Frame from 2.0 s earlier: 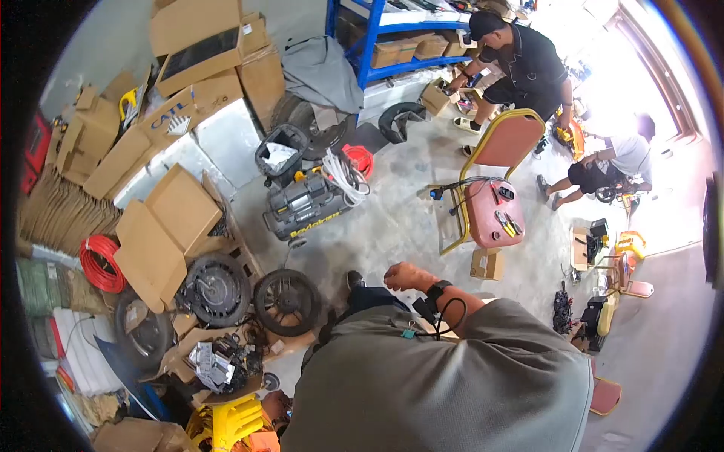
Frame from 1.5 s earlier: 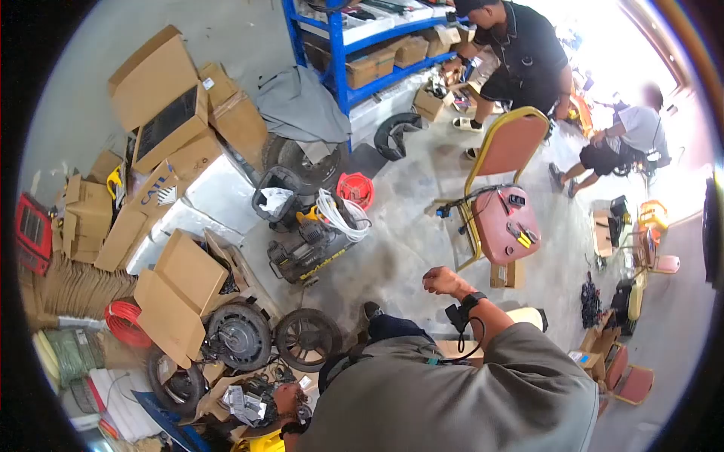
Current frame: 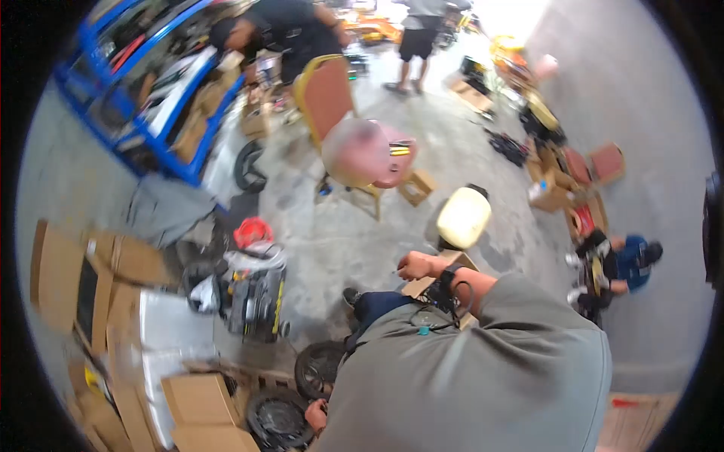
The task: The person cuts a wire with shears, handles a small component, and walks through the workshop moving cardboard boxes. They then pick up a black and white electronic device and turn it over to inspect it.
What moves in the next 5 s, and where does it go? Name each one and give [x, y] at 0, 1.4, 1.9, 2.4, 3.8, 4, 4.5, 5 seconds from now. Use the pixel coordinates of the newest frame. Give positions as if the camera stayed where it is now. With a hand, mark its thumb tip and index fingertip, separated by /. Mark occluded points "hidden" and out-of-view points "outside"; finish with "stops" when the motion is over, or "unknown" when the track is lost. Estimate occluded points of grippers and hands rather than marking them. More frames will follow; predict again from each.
small metal shears: hidden [371, 193] [424, 225] [509, 282] [472, 272] [468, 268] [467, 264] [474, 260]
left hand: [322, 402]/[323, 407] [375, 178]/[384, 172] [432, 199]/[440, 197] [506, 239]/[509, 236] [404, 210]/[407, 208] [423, 225]/[426, 224] outside [407, 102]/[409, 100]
right hand: [399, 274]/[401, 275] [374, 189]/[365, 189] [432, 216]/[418, 210] [512, 282]/[503, 270] [470, 282]/[470, 267] [468, 282]/[469, 264] [464, 274]/[465, 260] [473, 272]/[474, 259]

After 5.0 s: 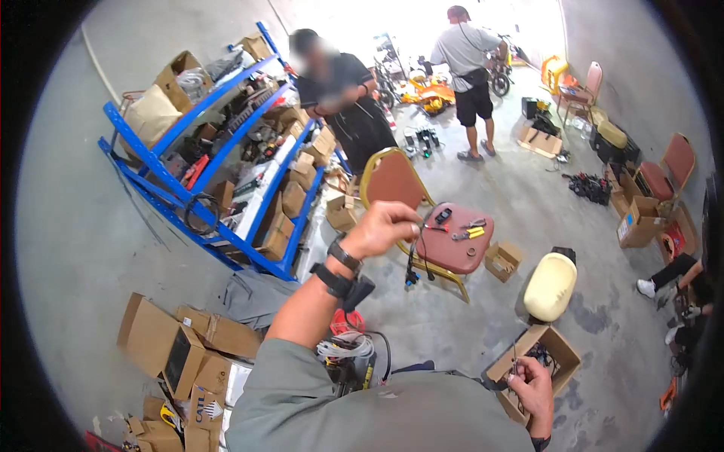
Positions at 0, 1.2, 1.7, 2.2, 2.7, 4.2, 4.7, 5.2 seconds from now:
small metal shears: [515, 366] [493, 367] [491, 369] [488, 371] [491, 370] [490, 368] [492, 368] [490, 374]
left hand: [416, 229]/[420, 225] [480, 347]/[487, 344] [479, 357]/[487, 355] [476, 360]/[484, 358] [478, 359]/[488, 357] [479, 358]/[485, 351] [479, 357]/[486, 356] [479, 362]/[484, 360]
right hand: [510, 380]/[515, 365] [490, 382]/[502, 360] [486, 384]/[501, 361] [487, 385]/[497, 366] stops

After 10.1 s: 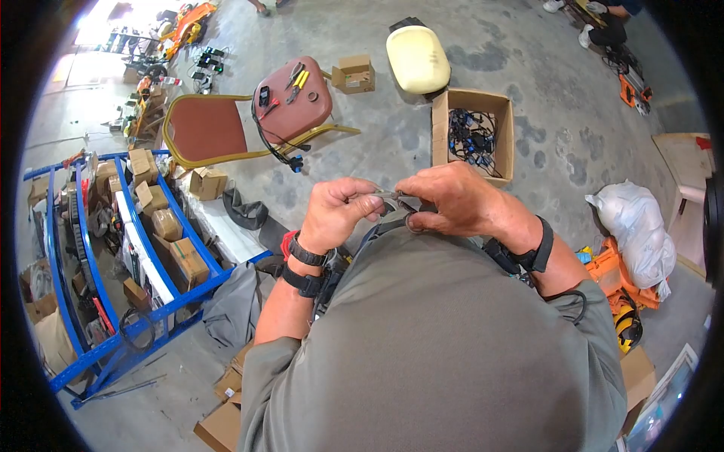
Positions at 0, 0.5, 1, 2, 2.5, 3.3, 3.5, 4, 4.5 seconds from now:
small metal shears: [404, 205] [405, 206] [404, 205] [406, 190] [412, 185] [330, 237] [317, 236] [298, 224] [304, 224]
left hand: [378, 200]/[380, 198] [377, 201]/[378, 201] [375, 205]/[377, 199] [377, 196]/[379, 188] [358, 184]/[365, 183] [287, 219]/[294, 226] [281, 223]/[287, 231] [264, 218]/[270, 225] [281, 213]/[286, 219]
right hand: [415, 221]/[414, 199] [415, 223]/[413, 199] [417, 220]/[414, 202] [422, 206]/[416, 189] [415, 200]/[410, 179] [335, 250]/[333, 233] [322, 250]/[319, 233] [304, 237]/[303, 222] [309, 235]/[310, 220]

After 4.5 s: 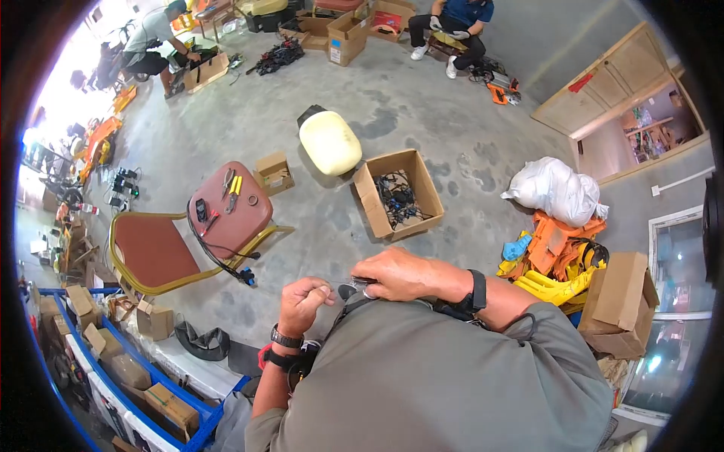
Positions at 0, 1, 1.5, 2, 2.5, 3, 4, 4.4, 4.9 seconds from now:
small metal shears: [361, 284] [409, 247] [362, 261] [219, 323] [143, 349] [112, 349] [96, 290] [126, 293] [136, 298]
left hand: [323, 289]/[330, 293] [404, 264]/[397, 263] [343, 278]/[345, 273] [201, 353]/[203, 348] [154, 370]/[153, 366] [117, 362]/[118, 359] [105, 307]/[107, 306] [140, 322]/[140, 326] [157, 321]/[155, 323]
right hand: [370, 291]/[365, 278] [421, 251]/[403, 244] [374, 265]/[356, 258] [227, 326]/[212, 324] [145, 349]/[142, 352] [112, 349]/[112, 351] [95, 295]/[98, 296] [126, 296]/[127, 296] [137, 299]/[138, 299]

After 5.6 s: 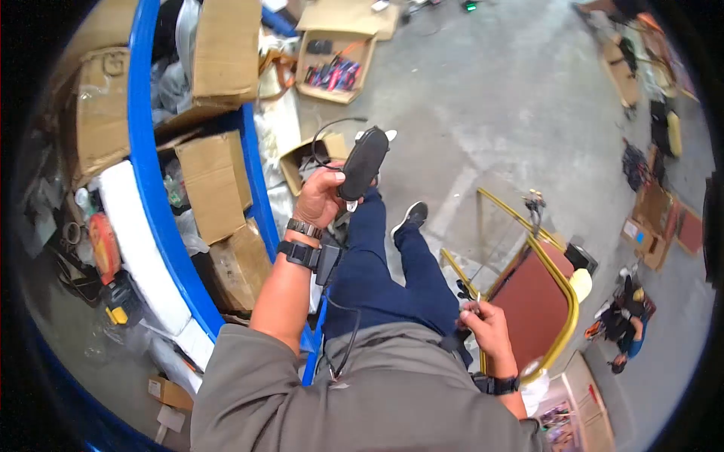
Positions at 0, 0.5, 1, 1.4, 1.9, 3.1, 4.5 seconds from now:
small metal shears: [472, 310] [527, 385] [517, 396] [519, 403] [523, 401] [536, 393] [530, 390]
black and white oval electronic device with cable: [364, 164] [642, 329] [597, 385] [593, 371] [597, 375] [599, 361] [585, 339]
left hand: [341, 174]/[363, 165] [634, 360]/[643, 307] [600, 411]/[605, 365] [571, 408]/[603, 348] [559, 395]/[630, 363] [564, 379]/[634, 344] [549, 363]/[615, 311]
right hand: [464, 314]/[462, 312] [519, 390]/[515, 385] [509, 403]/[510, 395] [509, 411]/[507, 402] [512, 408]/[510, 400] [527, 400]/[523, 392] [518, 397]/[515, 389]

